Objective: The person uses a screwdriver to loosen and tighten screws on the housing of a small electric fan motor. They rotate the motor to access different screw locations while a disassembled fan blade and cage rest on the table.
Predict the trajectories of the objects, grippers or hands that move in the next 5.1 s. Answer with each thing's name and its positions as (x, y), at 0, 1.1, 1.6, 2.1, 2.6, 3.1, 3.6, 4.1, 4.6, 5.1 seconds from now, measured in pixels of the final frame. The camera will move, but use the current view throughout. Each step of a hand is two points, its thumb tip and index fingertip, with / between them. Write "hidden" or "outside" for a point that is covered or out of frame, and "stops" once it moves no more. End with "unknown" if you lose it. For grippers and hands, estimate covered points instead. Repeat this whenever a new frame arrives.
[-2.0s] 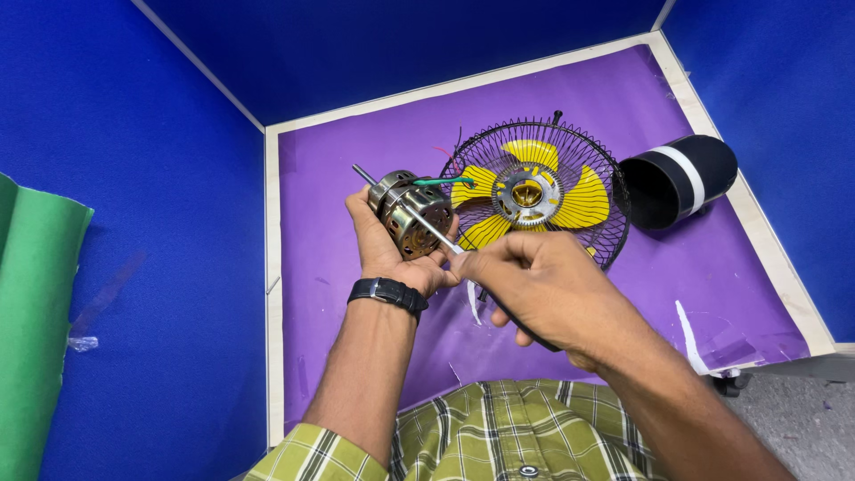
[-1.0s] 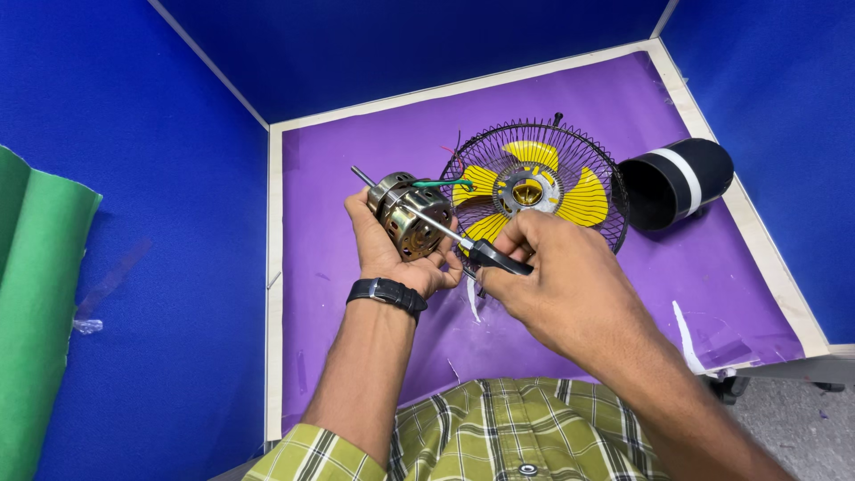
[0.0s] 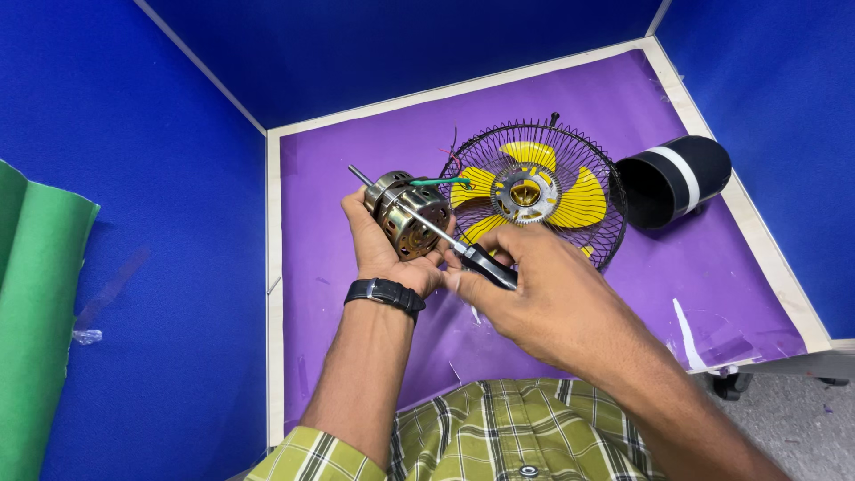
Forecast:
metal fan motor: (407, 214) (405, 215) (405, 216) (391, 216) (384, 197) (383, 185) (388, 185) (394, 175) (385, 176) (390, 180)
black-handled screwdriver: (474, 258) (472, 256) (475, 259) (446, 272) (449, 268) (451, 260) stops
left hand: (356, 180)/(409, 187) (358, 188)/(414, 199) (359, 188)/(422, 201) (337, 192)/(398, 199) (325, 180)/(392, 177) (320, 164)/(393, 159) (329, 162)/(393, 162) (330, 151)/(400, 148) (320, 150)/(390, 144) (331, 158)/(399, 157)
right hand: (459, 283)/(485, 285) (474, 280)/(501, 283) (476, 284)/(505, 264) (415, 304)/(457, 267) (454, 259)/(451, 296) (439, 276)/(448, 284) (448, 290)/(472, 266) (446, 248)/(458, 278) (468, 240)/(448, 287) (454, 284)/(473, 269)

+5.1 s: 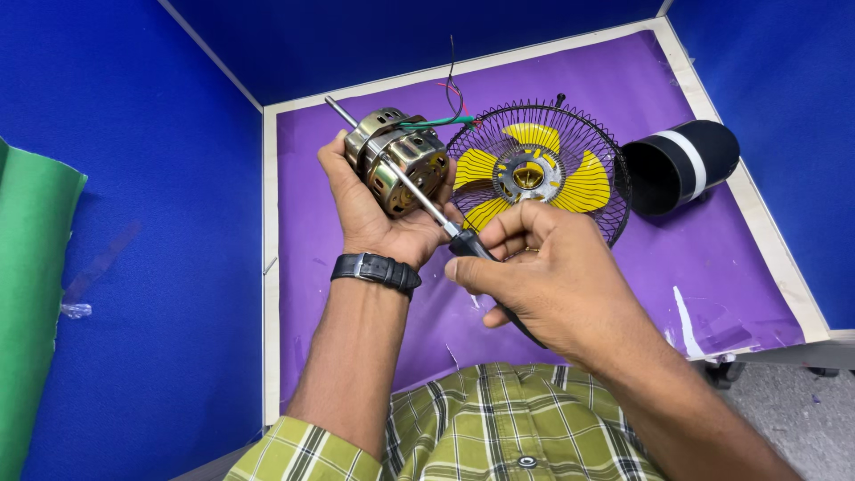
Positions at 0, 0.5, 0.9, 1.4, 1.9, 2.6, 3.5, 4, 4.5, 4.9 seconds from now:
metal fan motor: (395, 159) (395, 163) (386, 157) (385, 162) (383, 163) (383, 174) (386, 167) (383, 167) (414, 175) (407, 194)
black-handled screwdriver: (464, 244) (462, 254) (459, 241) (462, 241) (456, 246) (453, 254) (443, 263) (489, 252) (482, 140) (454, 158)
left hand: (334, 133)/(405, 134) (326, 131)/(393, 126) (320, 133)/(397, 136) (318, 139)/(393, 140) (318, 135)/(394, 138) (320, 149)/(392, 148) (322, 137)/(399, 141) (318, 136)/(393, 142) (363, 131)/(423, 158) (366, 152)/(420, 174)
right hand: (460, 268)/(480, 254) (463, 210)/(453, 261) (457, 260)/(464, 267) (454, 270)/(478, 252) (437, 264)/(469, 260) (460, 236)/(448, 277) (426, 280)/(445, 272) (461, 290)/(493, 296) (474, 168)/(419, 106) (423, 210)/(406, 172)

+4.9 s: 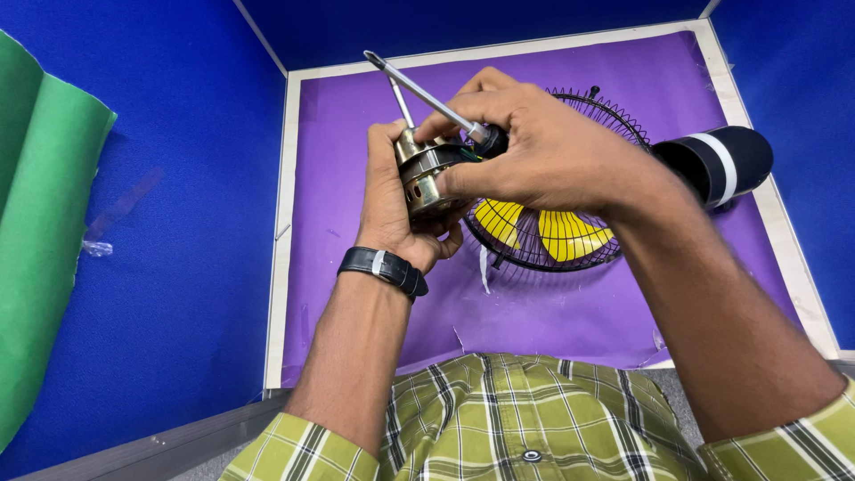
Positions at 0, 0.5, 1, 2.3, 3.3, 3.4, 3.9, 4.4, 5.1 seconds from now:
metal fan motor: (433, 171) (395, 221) (399, 230) (406, 227) (413, 230) (414, 230) (413, 229) (407, 232) (415, 228)
black-handled screwdriver: (486, 138) (411, 191) (403, 207) (423, 199) (464, 261) (463, 264) (456, 261) (457, 272) (473, 253)
left hand: (395, 124)/(447, 153) (360, 185)/(407, 205) (361, 206)/(413, 219) (388, 217)/(390, 196) (395, 228)/(389, 208) (394, 225)/(388, 207) (394, 223)/(390, 208) (387, 224)/(384, 209) (399, 224)/(389, 215)
right hand: (450, 188)/(435, 148) (393, 211)/(393, 191) (402, 220)/(395, 203) (412, 216)/(407, 198) (462, 277)/(439, 241) (459, 281)/(437, 242) (450, 277)/(440, 240) (442, 265)/(446, 276) (464, 267)/(472, 246)

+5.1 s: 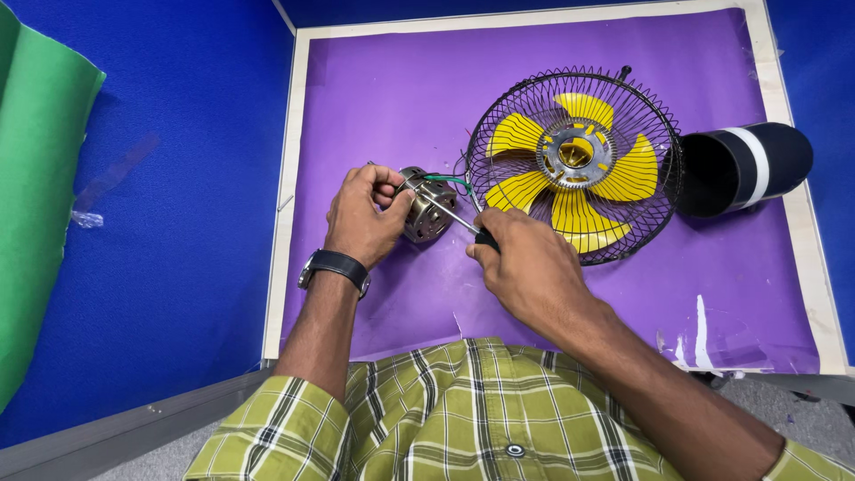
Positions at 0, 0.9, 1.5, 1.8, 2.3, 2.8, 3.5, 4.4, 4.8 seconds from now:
black-handled screwdriver: (482, 237) (466, 256) (478, 214) (483, 228) (475, 235) (465, 243) (457, 227) (460, 243) (486, 209)
right hand: (473, 250)/(482, 229) (460, 229)/(458, 248) (473, 228)/(482, 216) (480, 245)/(490, 240) (469, 246)/(478, 245) (466, 242)/(465, 276) (444, 238)/(460, 261) (455, 263)/(469, 246) (489, 218)/(499, 223)

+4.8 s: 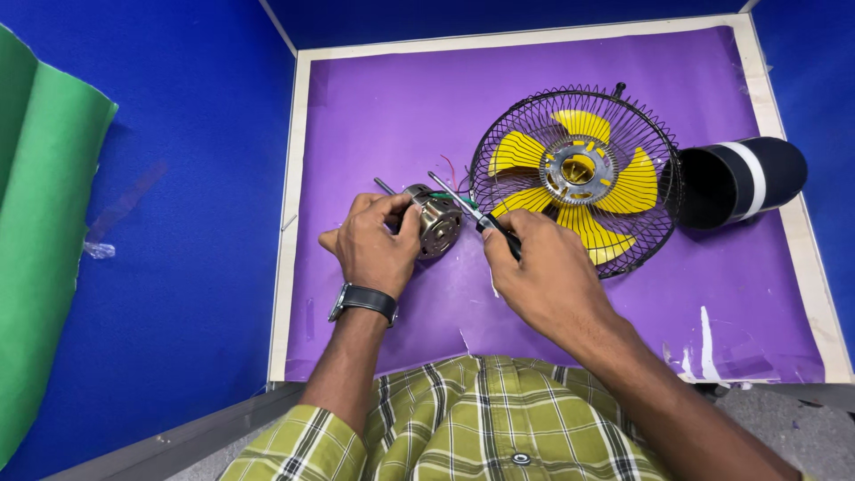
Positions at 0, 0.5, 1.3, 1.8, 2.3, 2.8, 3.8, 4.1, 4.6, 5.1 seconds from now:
black-handled screwdriver: (486, 224) (487, 247) (472, 256) (471, 252) (473, 249) (466, 255) (475, 241) (473, 250) (464, 248) (462, 259)
left hand: (417, 212)/(410, 203) (411, 205)/(405, 192) (404, 203)/(399, 193) (411, 207)/(403, 190) (406, 207)/(400, 196) (403, 205)/(399, 193) (416, 213)/(408, 203) (405, 210)/(397, 200) stops
right hand: (489, 234)/(499, 237) (487, 259)/(497, 263) (477, 257)/(486, 295) (470, 256)/(485, 278) (481, 270)/(494, 252) (467, 245)/(462, 272) (477, 260)/(501, 251) (479, 269)/(500, 260) (466, 260)/(489, 259) (477, 253)/(484, 270)

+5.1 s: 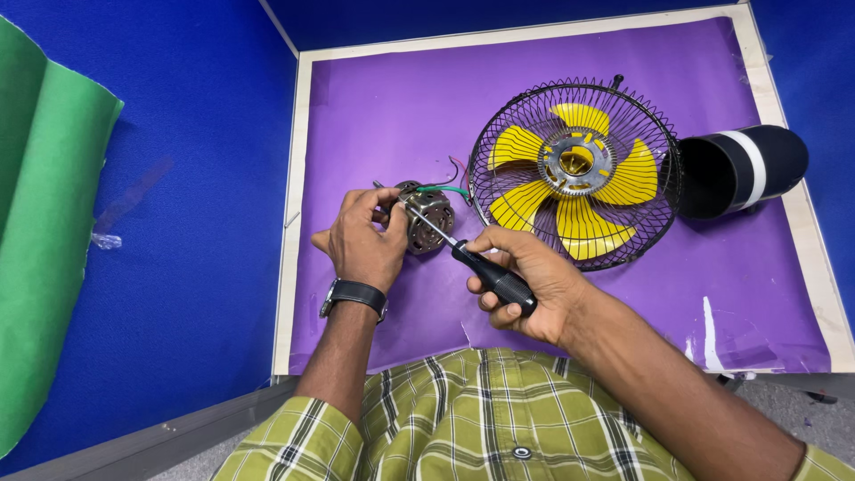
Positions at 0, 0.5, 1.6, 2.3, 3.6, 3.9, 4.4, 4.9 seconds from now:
black-handled screwdriver: (464, 254) (477, 237) (475, 239) (465, 254) (459, 242) (461, 244) (461, 255) (464, 246)
left hand: (402, 209)/(399, 197) (405, 211)/(399, 201) (402, 213)/(395, 204) (403, 214)/(397, 206) (396, 207)/(384, 188) (404, 207)/(397, 199) stops
right hand: (478, 248)/(486, 265) (488, 256)/(497, 239) (492, 264)/(503, 249) (473, 242)/(470, 270) (470, 228)/(469, 251) (471, 264)/(482, 249) (472, 252)/(466, 276) (470, 269)/(486, 250)

